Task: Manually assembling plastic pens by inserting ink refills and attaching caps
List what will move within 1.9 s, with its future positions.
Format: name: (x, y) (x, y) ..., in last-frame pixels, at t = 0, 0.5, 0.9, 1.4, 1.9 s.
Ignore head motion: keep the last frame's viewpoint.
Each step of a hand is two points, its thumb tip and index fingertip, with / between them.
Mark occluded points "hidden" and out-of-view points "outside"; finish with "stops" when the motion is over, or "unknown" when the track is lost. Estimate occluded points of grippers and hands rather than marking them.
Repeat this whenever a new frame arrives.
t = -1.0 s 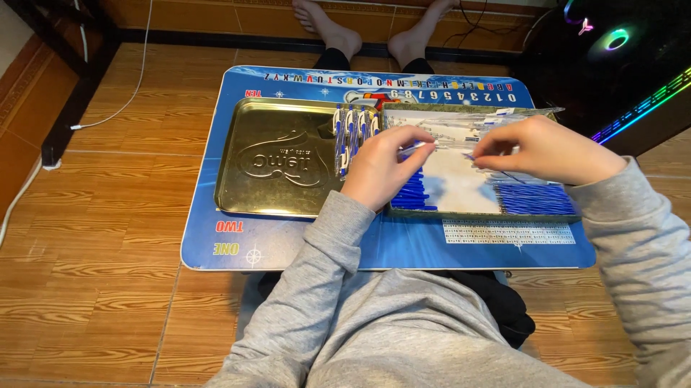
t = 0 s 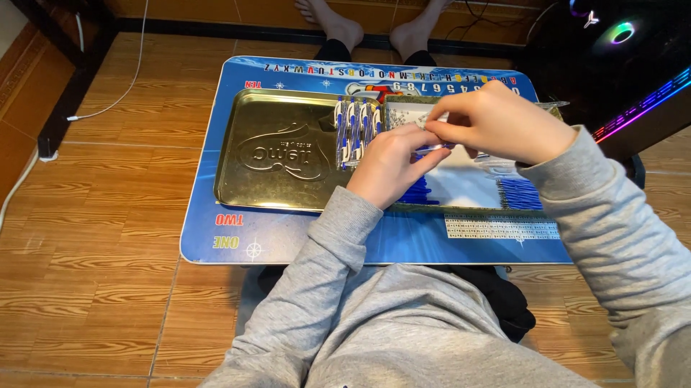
clear and white pen barrel: (430, 147) (412, 123) (410, 127) (407, 140) (406, 136)
left hand: (441, 152)/(442, 145) (423, 125)/(424, 122) (425, 128)/(425, 125) (428, 136)/(431, 130) (431, 133)/(433, 124)
right hand: (439, 127)/(438, 131) (432, 170)/(427, 165) (425, 178)/(425, 173) (458, 121)/(451, 111) (462, 112)/(455, 106)

